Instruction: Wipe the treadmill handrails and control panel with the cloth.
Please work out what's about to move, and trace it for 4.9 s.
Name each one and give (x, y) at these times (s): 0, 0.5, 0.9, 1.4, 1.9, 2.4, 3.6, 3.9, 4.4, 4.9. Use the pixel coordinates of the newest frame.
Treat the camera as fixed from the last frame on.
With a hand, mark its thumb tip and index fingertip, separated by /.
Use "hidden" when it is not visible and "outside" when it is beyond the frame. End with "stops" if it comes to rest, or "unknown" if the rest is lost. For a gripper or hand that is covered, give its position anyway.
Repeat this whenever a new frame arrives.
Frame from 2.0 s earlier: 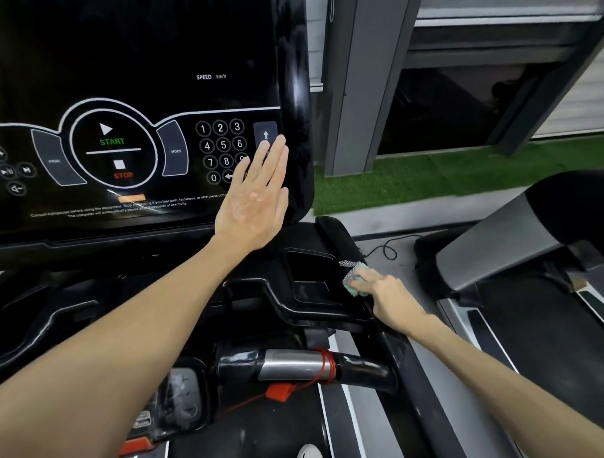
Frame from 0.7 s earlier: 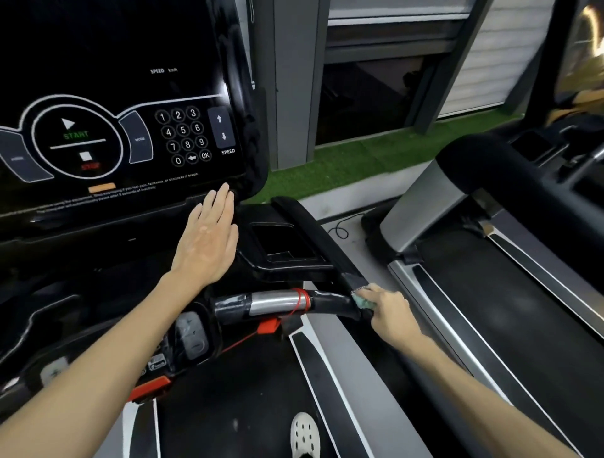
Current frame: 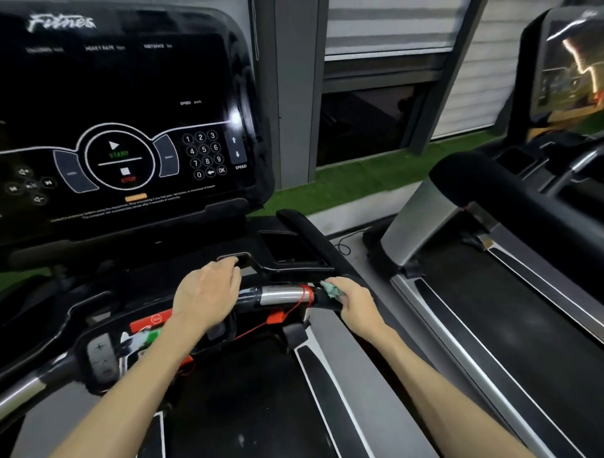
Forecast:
green cleaning cloth: (331, 290) (315, 290) (305, 289) (332, 292) (341, 297) (344, 307) (251, 295) (252, 287) (240, 293) (239, 299)
left hand: (235, 268)/(237, 261) (230, 288)/(228, 281) (229, 289)/(224, 279) (229, 291)/(226, 281) (229, 289)/(227, 283) (229, 290)/(226, 283) (248, 343)/(210, 282) (246, 351)/(212, 283) (245, 347)/(216, 282) (247, 346)/(216, 281)
right hand: (347, 300)/(326, 285) (332, 300)/(310, 280) (318, 300)/(303, 274) (347, 301)/(327, 283) (359, 310)/(336, 289) (347, 320)/(344, 299) (274, 302)/(244, 282) (269, 288)/(246, 278) (262, 299)/(233, 287) (257, 303)/(233, 292)

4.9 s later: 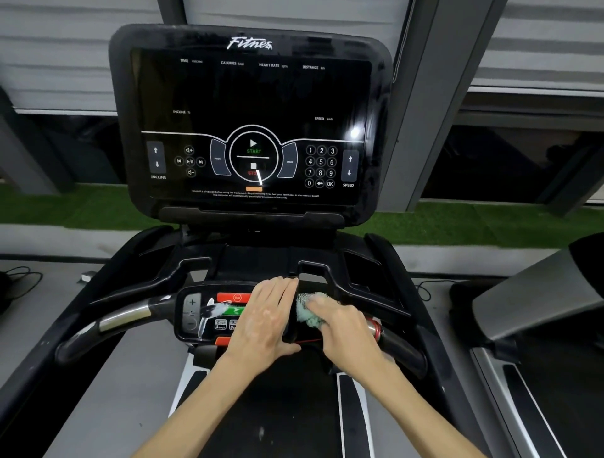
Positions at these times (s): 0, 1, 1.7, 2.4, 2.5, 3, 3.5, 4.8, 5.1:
green cleaning cloth: (309, 310) (331, 311) (309, 295) (309, 305) (307, 294) (303, 314) (308, 323) (365, 329) (404, 346)
right hand: (323, 320)/(305, 300) (348, 331)/(328, 301) (324, 304)/(306, 281) (318, 313)/(302, 296) (312, 298)/(301, 283) (321, 327)/(302, 299) (331, 348)/(307, 320) (382, 351)/(362, 319) (419, 370)/(400, 344)

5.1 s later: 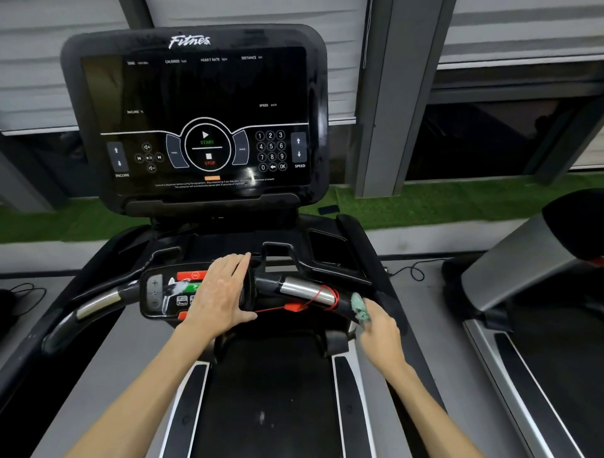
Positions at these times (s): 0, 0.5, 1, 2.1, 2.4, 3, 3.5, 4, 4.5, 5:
green cleaning cloth: (360, 309) (371, 325) (278, 280) (230, 262) (239, 286) (242, 293) (228, 274) (219, 267) (202, 267) (201, 291)
left hand: (254, 325)/(243, 259) (254, 321)/(244, 258) (260, 321)/(246, 256) (175, 329)/(162, 261) (176, 326)/(162, 260) (176, 325)/(159, 260) (176, 325)/(160, 260) (177, 325)/(160, 260) (177, 324)/(158, 259) (178, 319)/(159, 256)
right hand: (373, 329)/(356, 308) (385, 349)/(373, 315) (291, 289)/(282, 267) (239, 276)/(231, 258) (231, 314)/(237, 295) (260, 324)/(240, 297) (250, 286)/(235, 281) (237, 277)/(232, 274) (220, 275)/(217, 280) (217, 295)/(197, 291)

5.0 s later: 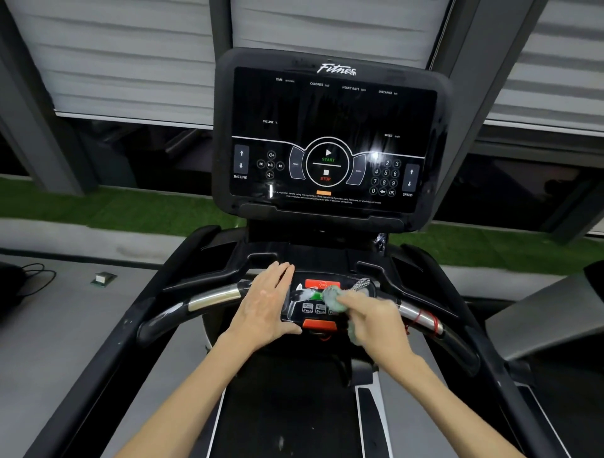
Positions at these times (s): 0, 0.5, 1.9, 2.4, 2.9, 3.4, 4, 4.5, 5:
green cleaning cloth: (340, 300) (345, 287) (351, 280) (332, 289) (338, 294) (338, 287) (353, 289) (342, 280) (342, 281)
left hand: (305, 325)/(291, 260) (344, 287)/(341, 282) (352, 279)/(347, 262) (332, 287)/(321, 256) (329, 274)/(325, 272) (343, 277)/(339, 279) (314, 284)/(306, 258) (296, 330)/(279, 262) (295, 329)/(272, 267)
right hand: (357, 307)/(336, 300) (359, 265)/(343, 253) (366, 256)/(353, 243) (335, 295)/(330, 270) (343, 282)/(338, 266) (334, 300)/(329, 286) (353, 290)/(360, 277) (348, 297)/(345, 268) (346, 298)/(344, 277)

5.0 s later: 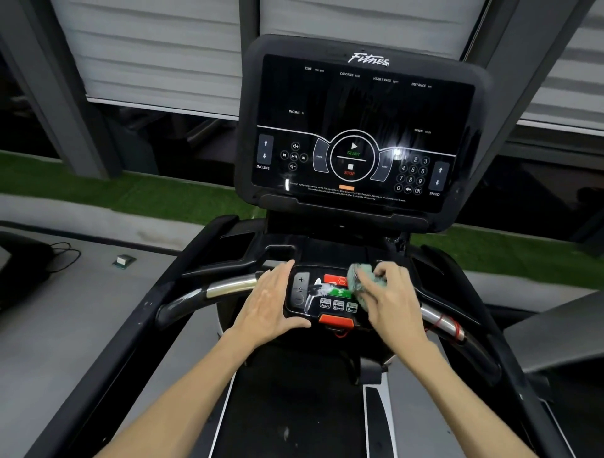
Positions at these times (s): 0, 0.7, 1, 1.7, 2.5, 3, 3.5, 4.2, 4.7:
green cleaning cloth: (361, 279) (338, 303) (340, 273) (309, 319) (310, 269) (299, 278) (297, 275) (290, 297) (290, 292)
left hand: (312, 324)/(291, 259) (312, 321)/(290, 258) (313, 321)/(291, 257) (312, 317)/(291, 260) (307, 322)/(292, 259) (301, 320)/(290, 257) (300, 322)/(282, 261) (296, 328)/(282, 267) (295, 325)/(283, 263)
right hand: (365, 296)/(365, 274) (359, 332)/(338, 299) (361, 296)/(339, 269) (332, 341)/(307, 325) (329, 283)/(309, 267) (320, 298)/(299, 278) (310, 284)/(299, 275) (308, 313)/(291, 293) (306, 312)/(286, 294)

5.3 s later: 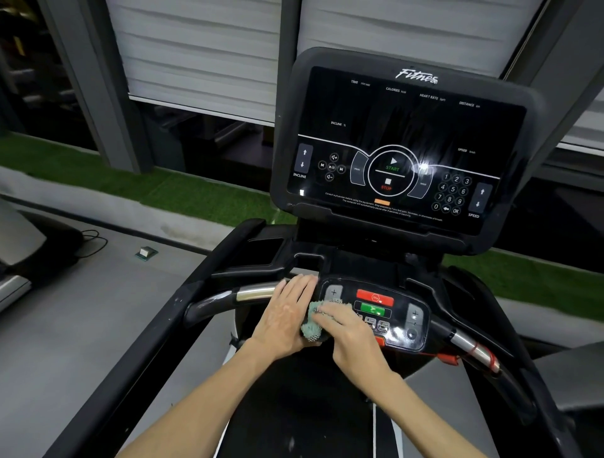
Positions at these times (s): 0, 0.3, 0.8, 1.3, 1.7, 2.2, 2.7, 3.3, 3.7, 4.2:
green cleaning cloth: (315, 321) (323, 290) (367, 343) (341, 339) (341, 343) (389, 350) (320, 323) (389, 305) (325, 293) (318, 316)
left hand: (323, 337)/(314, 274) (323, 336)/(315, 272) (323, 334)/(315, 271) (314, 335)/(314, 274) (313, 336)/(312, 276) (309, 336)/(313, 279) (309, 336)/(312, 281) (307, 332)/(314, 278) stops
right hand: (332, 336)/(315, 317) (340, 305)/(323, 283) (388, 368)/(362, 341) (365, 360)/(336, 333) (364, 367)/(337, 337) (409, 378)/(386, 347) (339, 339)/(315, 314) (406, 331)/(390, 299) (349, 301)/(325, 285) (342, 323)/(315, 307)

